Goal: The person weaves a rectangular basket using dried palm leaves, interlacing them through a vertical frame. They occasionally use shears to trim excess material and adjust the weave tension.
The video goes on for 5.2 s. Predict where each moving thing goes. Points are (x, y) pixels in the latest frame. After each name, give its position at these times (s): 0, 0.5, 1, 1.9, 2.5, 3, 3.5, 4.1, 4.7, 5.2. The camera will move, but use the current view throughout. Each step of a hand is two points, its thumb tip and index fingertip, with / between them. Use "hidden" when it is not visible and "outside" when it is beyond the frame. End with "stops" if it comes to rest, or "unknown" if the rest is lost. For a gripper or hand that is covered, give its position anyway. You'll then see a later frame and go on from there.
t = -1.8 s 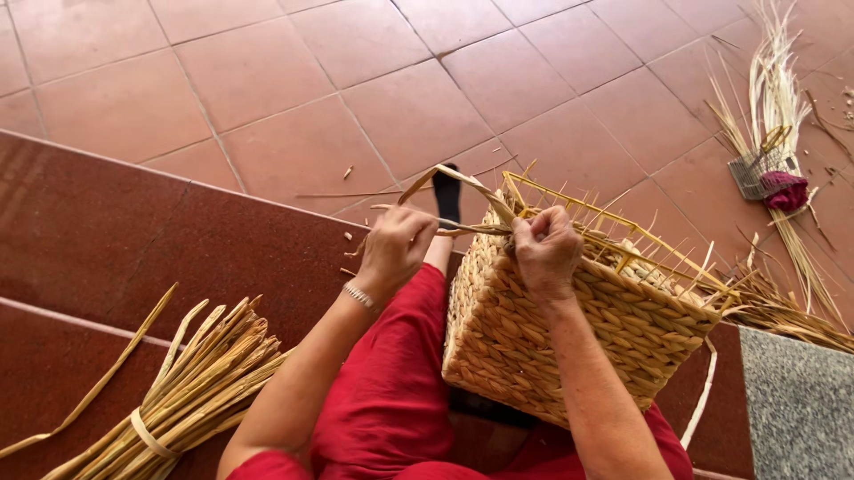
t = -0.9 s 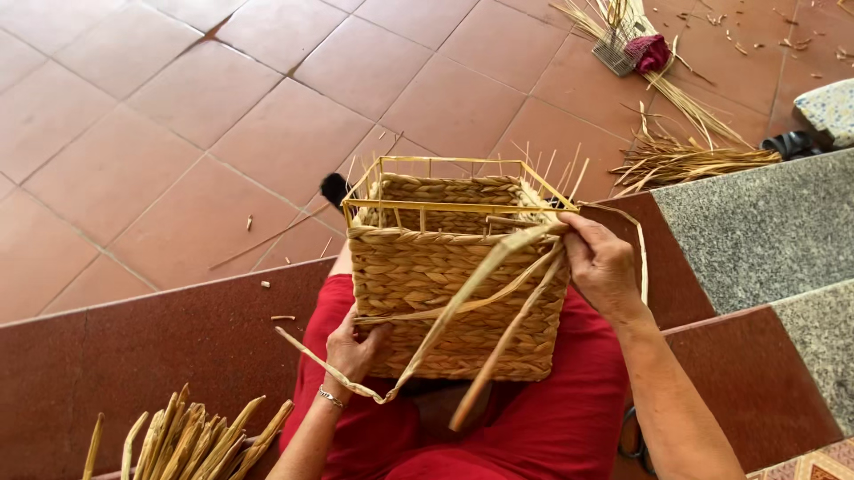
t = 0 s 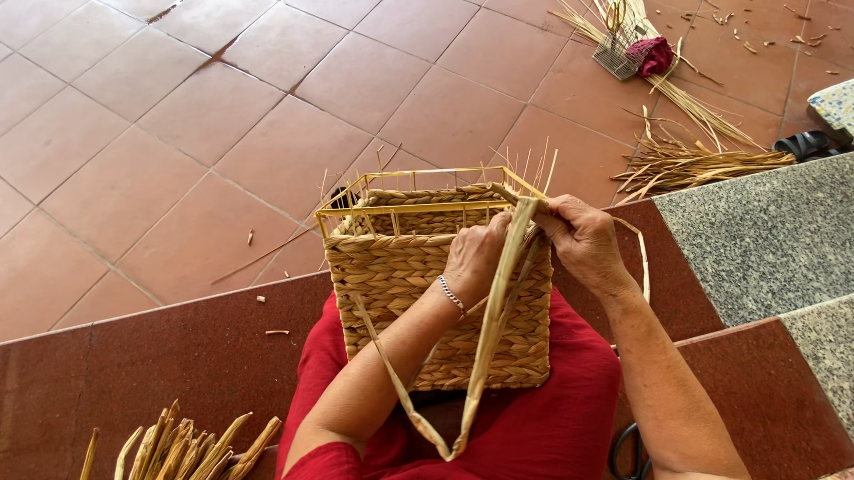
long dried palm leaf weaving strands: (500, 287) (474, 286) (484, 241) (471, 261) (465, 228) (483, 226) (492, 241) (467, 258) (456, 260) (442, 243)
left hand: (513, 238)/(510, 222) (518, 263)/(530, 249) (473, 253)/(460, 209) (525, 303)/(500, 281) (481, 261)/(490, 248) (503, 223)/(497, 213) (500, 241)/(500, 233) (436, 234)/(441, 228) (401, 287)/(396, 252) (416, 254)/(423, 242)
right hand: (538, 217)/(534, 207) (519, 226)/(517, 213) (521, 222)/(526, 215) (516, 209)/(519, 211) (508, 219)/(510, 206) (523, 219)/(516, 210) (521, 219)/(514, 208) (502, 225)/(506, 221) (504, 208)/(519, 192) (495, 243)/(489, 230)

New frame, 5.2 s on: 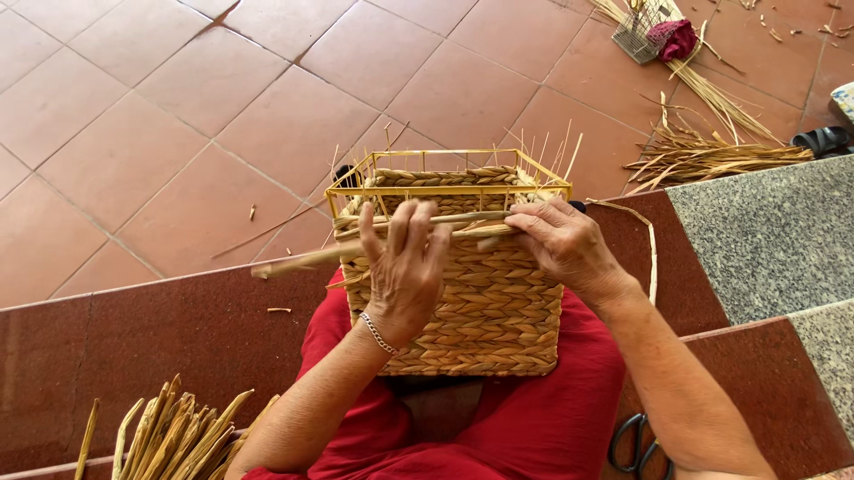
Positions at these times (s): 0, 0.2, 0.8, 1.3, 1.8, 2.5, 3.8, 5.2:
long dried palm leaf weaving strands: (460, 229) (445, 226) (465, 229) (472, 254) (451, 241) (445, 231) (454, 260) (445, 246)
left hand: (433, 240)/(441, 228) (482, 285)/(496, 262) (511, 252)/(511, 242) (460, 254)/(462, 242) (470, 279)/(453, 261) (417, 241)/(424, 214) (477, 174)/(484, 164) (416, 195)/(422, 190)
right hand: (515, 231)/(510, 217) (517, 219)/(524, 209) (507, 215)/(506, 210) (506, 209)/(510, 209) (499, 202)/(503, 202) (496, 232)/(497, 220) (502, 256)/(504, 249) (506, 239)/(500, 224)

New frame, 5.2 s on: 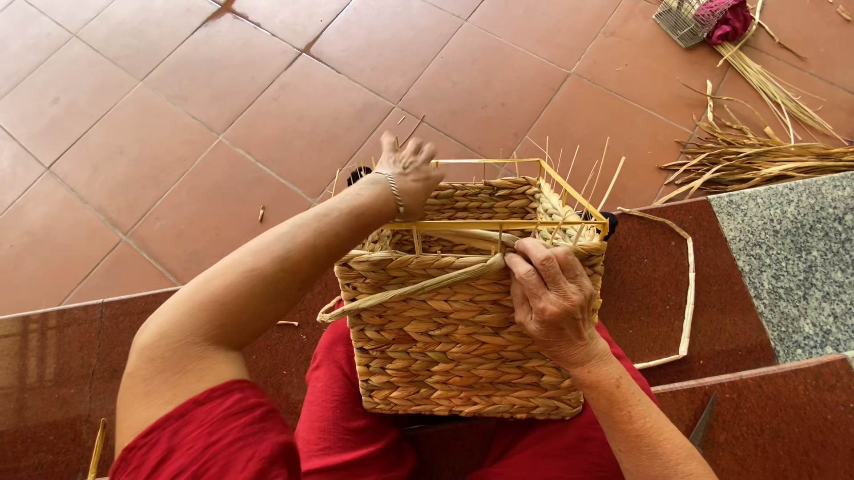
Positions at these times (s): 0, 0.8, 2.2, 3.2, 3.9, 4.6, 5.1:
long dried palm leaf weaving strands: (447, 273) (436, 270) (502, 246) (504, 242) (519, 244) (518, 253) (523, 252)
left hand: (421, 202)/(428, 194) (458, 229)/(437, 231) (465, 261)/(462, 243) (455, 241)/(448, 238) (498, 225)/(491, 201) (514, 218)/(538, 173) (517, 203)/(529, 185)
right hand: (516, 265)/(509, 251) (600, 261)/(601, 257) (527, 261)/(524, 250) (554, 258)/(587, 276) (546, 271)/(575, 287) (536, 278)/(565, 292) (555, 250)/(564, 236)

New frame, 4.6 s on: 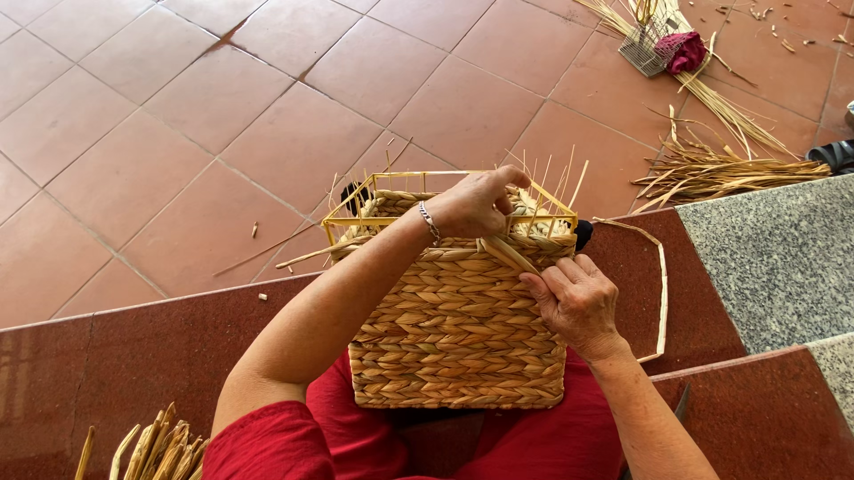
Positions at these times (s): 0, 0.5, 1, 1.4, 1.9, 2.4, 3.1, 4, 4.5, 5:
long dried palm leaf weaving strands: (504, 253) (509, 251) (500, 250) (492, 244) (471, 253) (500, 250) (552, 270) (525, 245) (535, 241) (535, 259)
left hand: (500, 222)/(520, 182) (502, 207)/(513, 192) (510, 184)/(509, 198) (484, 214)/(490, 193) (446, 291)/(451, 277) (458, 255)/(450, 220) (487, 251)/(493, 215) (495, 249)/(499, 217) (508, 238)/(498, 223) (487, 248)/(490, 242)
right hand: (521, 274)/(548, 287) (538, 246)/(545, 233) (519, 238)/(515, 221) (500, 235)/(506, 225) (489, 249)/(487, 238) (526, 271)/(547, 268) (626, 315)/(634, 321) (534, 261)/(530, 232) (550, 220)/(548, 213) (527, 227)/(556, 227)

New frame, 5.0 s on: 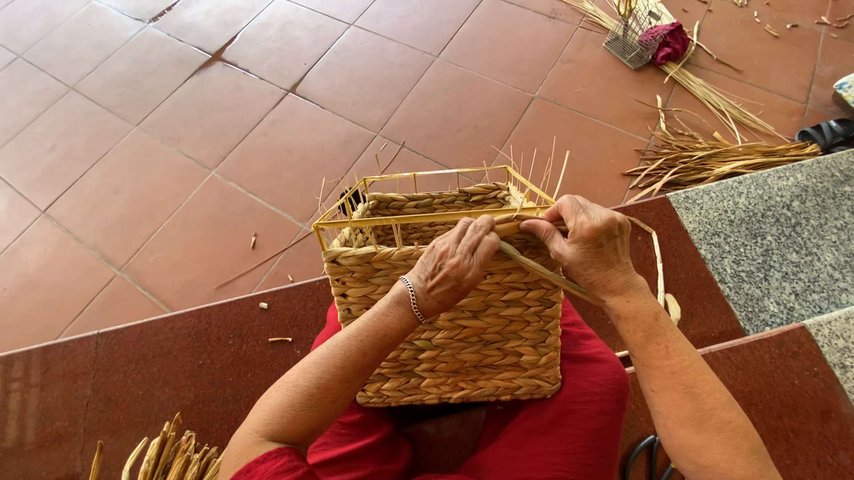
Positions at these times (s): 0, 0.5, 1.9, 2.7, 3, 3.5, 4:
long dried palm leaf weaving strands: (534, 253) (540, 262) (544, 260) (543, 244) (540, 237) (550, 249) (556, 269)
left hand: (486, 244)/(489, 239) (503, 213)/(504, 202) (502, 238)/(499, 235) (515, 212)/(513, 202) (524, 234)/(537, 209) (536, 231)/(537, 204) (513, 229)/(513, 226)
right hand: (525, 223)/(553, 221) (544, 250)/(556, 258) (535, 221)/(560, 218) (542, 268)/(553, 251) (561, 239)/(563, 226) (560, 220)/(557, 211) (542, 235)/(565, 244)

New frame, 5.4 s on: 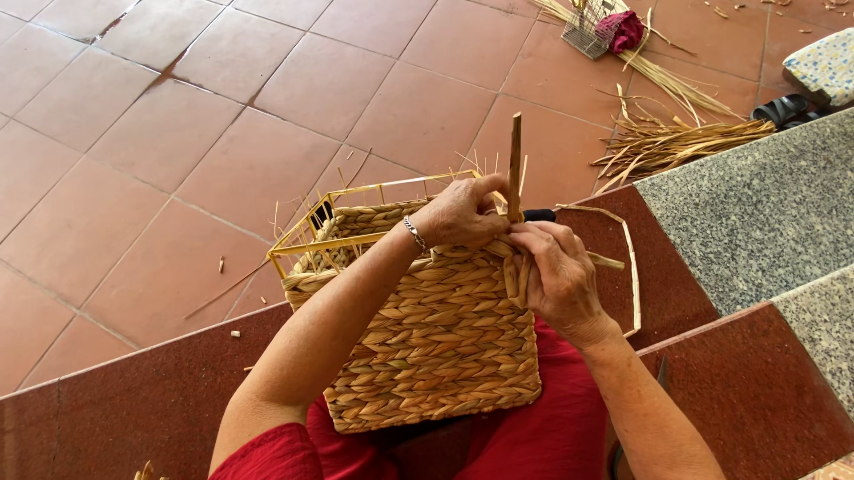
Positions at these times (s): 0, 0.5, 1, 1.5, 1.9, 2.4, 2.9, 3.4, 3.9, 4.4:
woven rectangular basket with yellow wire frame: (414, 309) (411, 309) (413, 304) (414, 312) (418, 308) (410, 310) (409, 313) (399, 311) (466, 295) (460, 305)
long dried palm leaf weaving strands: (515, 240) (529, 252) (531, 237) (533, 238) (567, 236) (569, 242) (534, 256) (518, 240) (447, 311) (380, 351)
left hand: (504, 221)/(504, 212) (504, 218)/(497, 204) (514, 230)/(517, 199) (503, 228)/(507, 220) (510, 236)/(504, 224) (511, 228)/(507, 231) (520, 227)/(495, 233) (483, 218)/(475, 227) (379, 261)/(382, 257) (339, 292)/(343, 284)
right hand: (516, 249)/(514, 232) (522, 219)/(511, 216) (530, 211)/(530, 215) (562, 196)/(555, 199) (631, 193)/(630, 186) (631, 231)/(631, 221) (582, 267)/(578, 259) (615, 275)/(599, 272) (577, 252)/(557, 254) (548, 284)/(549, 274)

